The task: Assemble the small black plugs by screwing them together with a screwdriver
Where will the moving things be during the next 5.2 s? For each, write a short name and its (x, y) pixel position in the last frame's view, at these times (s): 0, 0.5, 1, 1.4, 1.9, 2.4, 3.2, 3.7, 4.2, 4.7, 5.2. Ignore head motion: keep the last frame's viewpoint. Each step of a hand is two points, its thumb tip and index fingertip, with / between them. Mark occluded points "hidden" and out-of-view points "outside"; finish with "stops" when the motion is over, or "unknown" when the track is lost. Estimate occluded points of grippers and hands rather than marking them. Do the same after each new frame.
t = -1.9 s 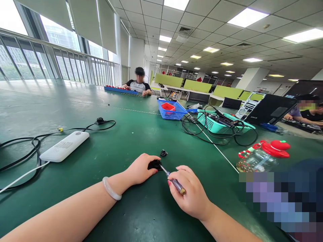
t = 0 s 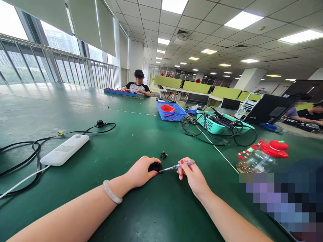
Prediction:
screwdriver with clear handle: (177, 166) (177, 167) (177, 169) (175, 175) (176, 169) (174, 178) (173, 175) (172, 180) (174, 178) (175, 174) (177, 172)
right hand: (181, 159)/(180, 165) (179, 163)/(176, 163) (179, 167)/(175, 168) (175, 177)/(171, 177) (177, 167)/(175, 168) (173, 180)/(170, 180) (169, 177)/(170, 174) (168, 182)/(166, 179) (173, 180)/(170, 178) (173, 174)/(171, 175) (177, 173)/(174, 173)

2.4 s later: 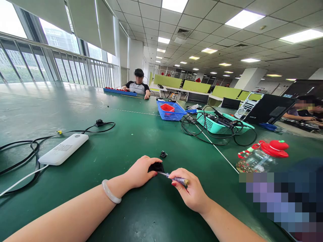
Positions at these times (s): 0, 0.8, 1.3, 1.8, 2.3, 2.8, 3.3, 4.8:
screwdriver with clear handle: (173, 177) (173, 175) (171, 180) (173, 178) (174, 174) (177, 172) (179, 171) (180, 171)
right hand: (173, 180)/(170, 180) (169, 177)/(169, 174) (167, 182)/(166, 179) (173, 180)/(170, 178) (172, 174)/(170, 174) (176, 173)/(174, 173) (178, 170)/(176, 173) (178, 167)/(178, 172)

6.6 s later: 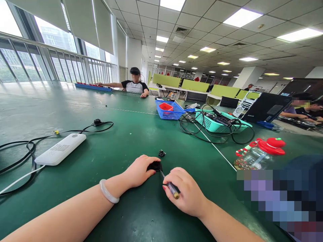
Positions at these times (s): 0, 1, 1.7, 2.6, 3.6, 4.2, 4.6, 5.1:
screwdriver with clear handle: (169, 184) (177, 171) (177, 166) (170, 177) (175, 170) (175, 171) (176, 174) (172, 180)
right hand: (166, 185)/(165, 187) (174, 168)/(174, 173) (178, 160)/(176, 165) (168, 178)/(164, 179) (172, 169)/(168, 172) (173, 170)/(169, 173) (173, 172)/(170, 177) (171, 180)/(167, 182)

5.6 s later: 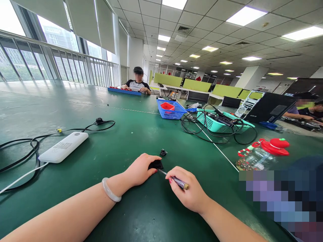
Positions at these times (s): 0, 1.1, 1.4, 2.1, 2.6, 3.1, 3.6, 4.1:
screwdriver with clear handle: (174, 178) (173, 171) (172, 172) (178, 162) (177, 161) (182, 160) (188, 155) (189, 158)
small black plug insert: (164, 153) (164, 153) (164, 153) (164, 153) (164, 153) (158, 161) (167, 175) hidden
left hand: (155, 170)/(161, 159) (155, 169)/(160, 159) (155, 167)/(160, 157) (145, 154)/(154, 149) (157, 161)/(158, 154) (160, 166)/(161, 150) (160, 182)/(173, 175) (178, 207)/(182, 204)
right hand: (171, 179)/(167, 181) (171, 173)/(166, 172) (170, 175)/(166, 173) (175, 163)/(172, 161) (174, 162)/(172, 161) (187, 153)/(182, 159) (193, 149)/(189, 153) (195, 150)/(191, 155)

